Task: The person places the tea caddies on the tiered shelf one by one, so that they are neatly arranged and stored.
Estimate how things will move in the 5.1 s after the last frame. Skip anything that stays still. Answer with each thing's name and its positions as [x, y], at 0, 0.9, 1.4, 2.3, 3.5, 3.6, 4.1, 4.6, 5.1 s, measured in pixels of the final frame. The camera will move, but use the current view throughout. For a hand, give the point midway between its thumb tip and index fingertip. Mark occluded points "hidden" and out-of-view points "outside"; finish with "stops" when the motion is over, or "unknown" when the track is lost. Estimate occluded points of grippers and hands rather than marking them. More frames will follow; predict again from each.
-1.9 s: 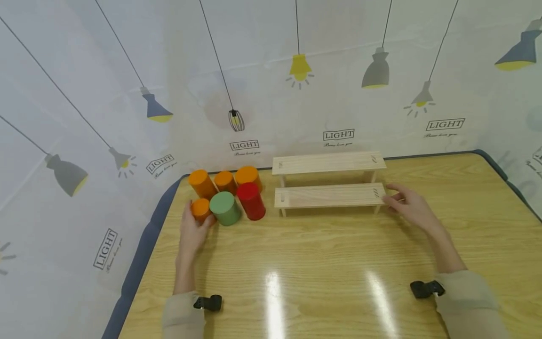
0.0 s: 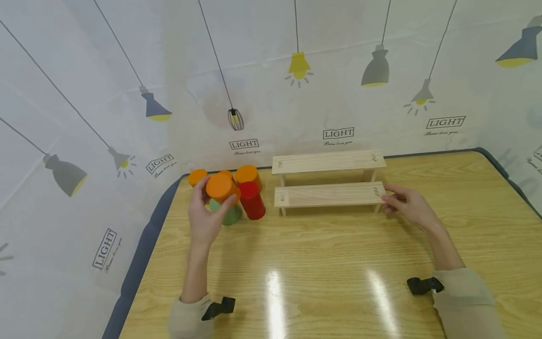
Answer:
small orange tea caddy: [223, 188] [272, 189] [284, 190] stops
left hand: [226, 186] [274, 185] [286, 185] [287, 185] [251, 184] [244, 185] [225, 195] [225, 202] [226, 202]

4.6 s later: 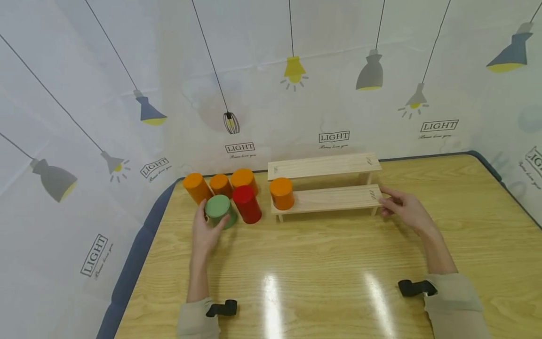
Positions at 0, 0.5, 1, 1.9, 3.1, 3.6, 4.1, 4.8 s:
green tea caddy: [221, 211] [221, 211] [213, 209] [235, 198] [300, 200] [325, 197] [326, 190] [327, 189]
left hand: [220, 206] [222, 206] [214, 203] [234, 194] [301, 196] [324, 192] [325, 187] [323, 183]

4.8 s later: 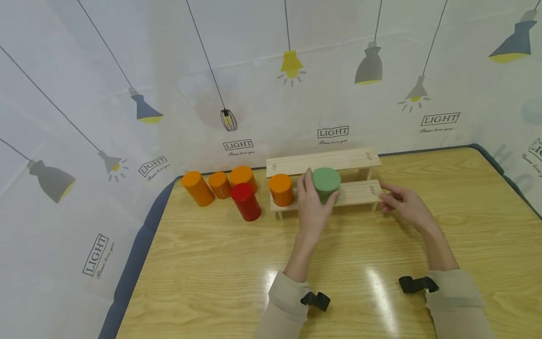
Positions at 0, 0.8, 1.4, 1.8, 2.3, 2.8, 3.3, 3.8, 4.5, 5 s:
red tea caddy: [246, 202] [246, 202] [246, 202] [245, 201] [246, 204] [251, 205] [261, 200] [280, 195] [330, 190] [360, 185]
left hand: [322, 179] [293, 184] [252, 193] [245, 194] [249, 197] [255, 198] [265, 192] [284, 187] [333, 183] [360, 178]

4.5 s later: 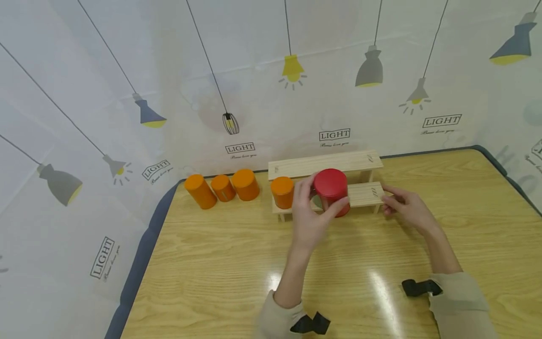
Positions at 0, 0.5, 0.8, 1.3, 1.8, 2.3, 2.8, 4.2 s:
red tea caddy: [332, 192] [362, 187] [371, 185] [371, 182] stops
left hand: [335, 185] [362, 180] [371, 177] [371, 174] [368, 170] [371, 163] [359, 163] [254, 179]

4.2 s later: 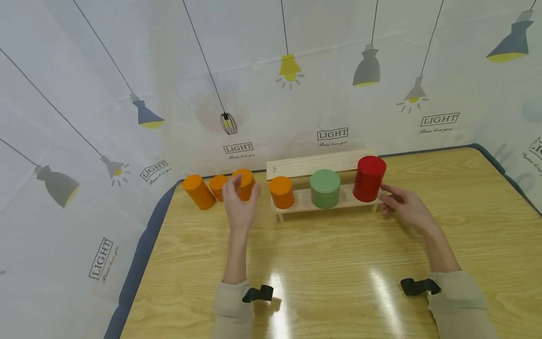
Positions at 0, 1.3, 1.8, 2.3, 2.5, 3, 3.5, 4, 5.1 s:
tall orange tea caddy: [199, 192] [199, 192] [199, 191] [196, 191] [193, 186] [198, 172] [228, 163] [258, 157] [274, 155]
left hand: [252, 179] [194, 183] [200, 182] [196, 180] [194, 175] [200, 161] [229, 152] [259, 146] [272, 143]

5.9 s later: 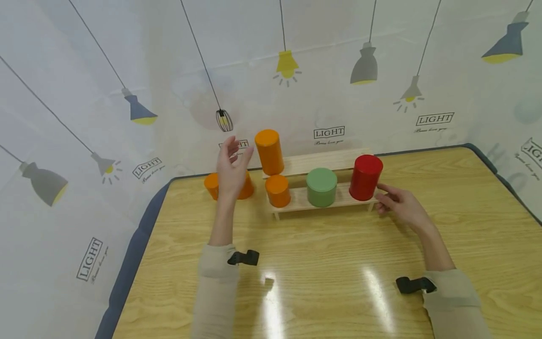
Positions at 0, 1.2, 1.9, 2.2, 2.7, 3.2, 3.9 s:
small orange tea caddy: [212, 186] [212, 186] [217, 187] [217, 189] [209, 179] [218, 173] [271, 172]
left hand: [246, 143] [211, 177] [218, 181] [219, 183] [212, 173] [221, 166] [273, 168]

